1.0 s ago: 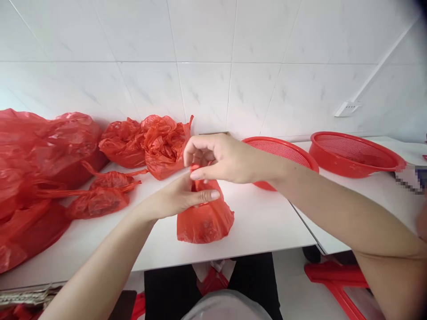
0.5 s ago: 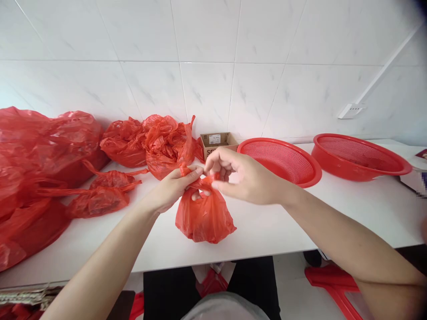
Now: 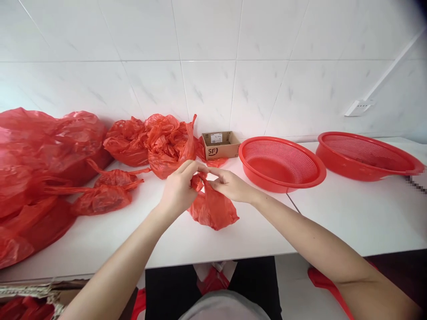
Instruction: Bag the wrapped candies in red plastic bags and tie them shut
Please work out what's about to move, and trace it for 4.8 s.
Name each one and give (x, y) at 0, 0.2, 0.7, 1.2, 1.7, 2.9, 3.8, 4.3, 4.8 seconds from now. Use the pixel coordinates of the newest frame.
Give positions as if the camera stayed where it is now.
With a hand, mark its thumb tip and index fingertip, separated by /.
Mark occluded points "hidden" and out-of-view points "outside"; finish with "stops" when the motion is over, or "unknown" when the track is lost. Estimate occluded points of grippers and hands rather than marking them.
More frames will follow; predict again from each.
red plastic bag: (212, 207) (209, 209) (208, 211) (209, 208) (208, 197) (211, 194) (100, 214) (120, 197) (120, 198)
left hand: (194, 180)/(206, 175) (193, 184)/(199, 182) (186, 203)/(190, 205) (188, 193)/(191, 200) (196, 187)/(191, 187) (210, 186)/(205, 178) (90, 182)/(85, 180) (123, 185)/(121, 181) (139, 145)/(136, 140)
right hand: (207, 182)/(197, 177) (216, 179)/(213, 186) (227, 185)/(224, 188) (226, 186)/(224, 189) (223, 180)/(225, 181) (230, 176)/(229, 176) stops

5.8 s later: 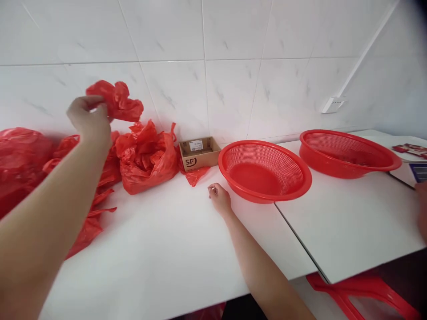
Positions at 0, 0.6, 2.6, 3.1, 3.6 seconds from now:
red plastic bag: (117, 100) (185, 208) (168, 219) (89, 248) hidden
red plastic colander basket: (347, 154) (347, 154) (349, 121) (156, 200) (255, 189)
left hand: (108, 111)/(106, 101) (165, 209)/(163, 206) (169, 234)/(163, 239) (115, 259)/(106, 273) unknown
right hand: (211, 190)/(209, 191) (201, 193)/(199, 191) (319, 158)/(319, 155) (215, 227)/(198, 231) (241, 210)/(231, 203)

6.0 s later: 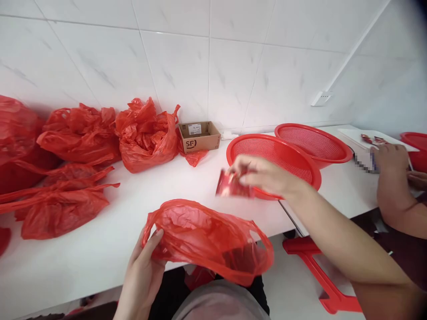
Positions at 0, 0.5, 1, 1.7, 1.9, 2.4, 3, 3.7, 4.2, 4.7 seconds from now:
red plastic bag: (204, 238) (190, 240) (189, 238) (184, 231) (188, 227) (189, 226) (191, 216) (192, 218) (186, 213) (186, 215)
dark red candy packet: (230, 184) hidden hidden (183, 232) stops
red candy with white pattern: hidden (207, 203) (208, 204) (207, 202) (207, 202) (206, 201) (197, 218) stops
red and yellow candy packet: (250, 171) (250, 171) (250, 171) (250, 171) (250, 171) (250, 171) (250, 171) (253, 163) (187, 209) (187, 209)
small dark wrapped candy: (282, 187) (282, 187) (282, 187) (282, 187) (282, 187) (282, 187) (282, 187) (282, 187) (282, 187) (259, 193)
left hand: (166, 229)/(162, 219) (157, 237)/(162, 229) (153, 232)/(159, 226) (144, 229)/(152, 223) (146, 228)/(155, 221) (152, 224)/(161, 218) (154, 218)/(161, 212) (150, 219)/(156, 212) (146, 208)/(157, 202) (142, 213)/(152, 206)
right hand: (237, 185)/(234, 182) (221, 196)/(208, 195) (255, 186)/(256, 185) (204, 214)/(196, 205) (209, 206)/(201, 196) (210, 202)/(204, 196) (208, 194)/(204, 184) (249, 166)/(248, 163) (201, 193)/(197, 183) unknown

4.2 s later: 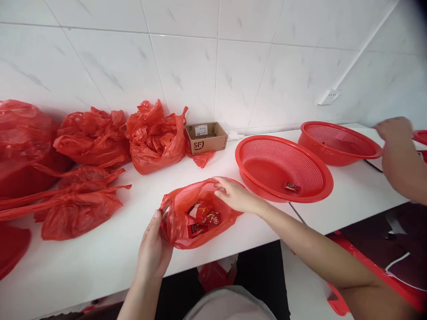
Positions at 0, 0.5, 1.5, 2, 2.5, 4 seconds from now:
red plastic bag: (200, 213) (200, 215) (196, 215) (197, 216) (198, 217) (185, 210)
red plastic colander basket: (284, 169) (284, 169) (284, 169) (279, 170) (283, 175) (309, 187)
small dark wrapped candy: (292, 187) (269, 194) (215, 210) (215, 210) (215, 210) hidden
left hand: (162, 208)/(171, 202) (158, 214)/(166, 206) (150, 216)/(157, 211) (151, 216)/(159, 212) (150, 221)/(158, 212) (82, 203)/(90, 206)

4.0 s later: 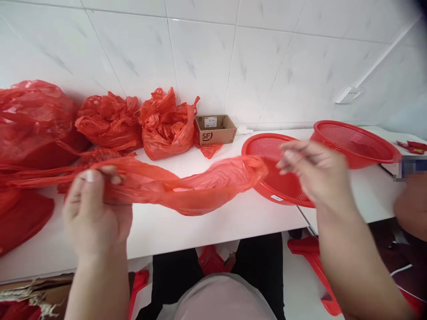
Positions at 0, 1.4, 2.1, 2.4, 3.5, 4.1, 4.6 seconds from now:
red plastic bag: (193, 191) (195, 194) (203, 209) (190, 201) (186, 211) (192, 214) (193, 208)
left hand: (106, 173)/(113, 176) (107, 125)/(117, 137) (216, 143)/(216, 168) (208, 168)/(207, 177) (145, 200)/(154, 197) (178, 207)/(182, 194) unknown
right hand: (279, 157)/(274, 152) (257, 131)/(264, 113) (205, 148)/(200, 137) (218, 172)/(215, 158) (234, 192)/(230, 196) (202, 211)/(207, 186) (214, 194)/(208, 192)

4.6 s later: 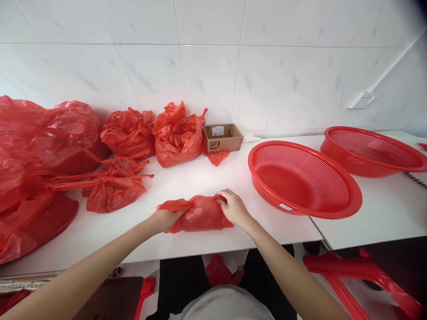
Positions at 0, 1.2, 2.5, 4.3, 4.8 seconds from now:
red plastic bag: (200, 214) (192, 214) (137, 217) (95, 217) (95, 217)
red plastic colander basket: (372, 152) (372, 152) (372, 152) (378, 148) (351, 114)
right hand: (220, 200)/(214, 199) (198, 207)/(202, 205) (229, 203)/(227, 206) (350, 158)/(355, 159) (320, 161)/(314, 160)

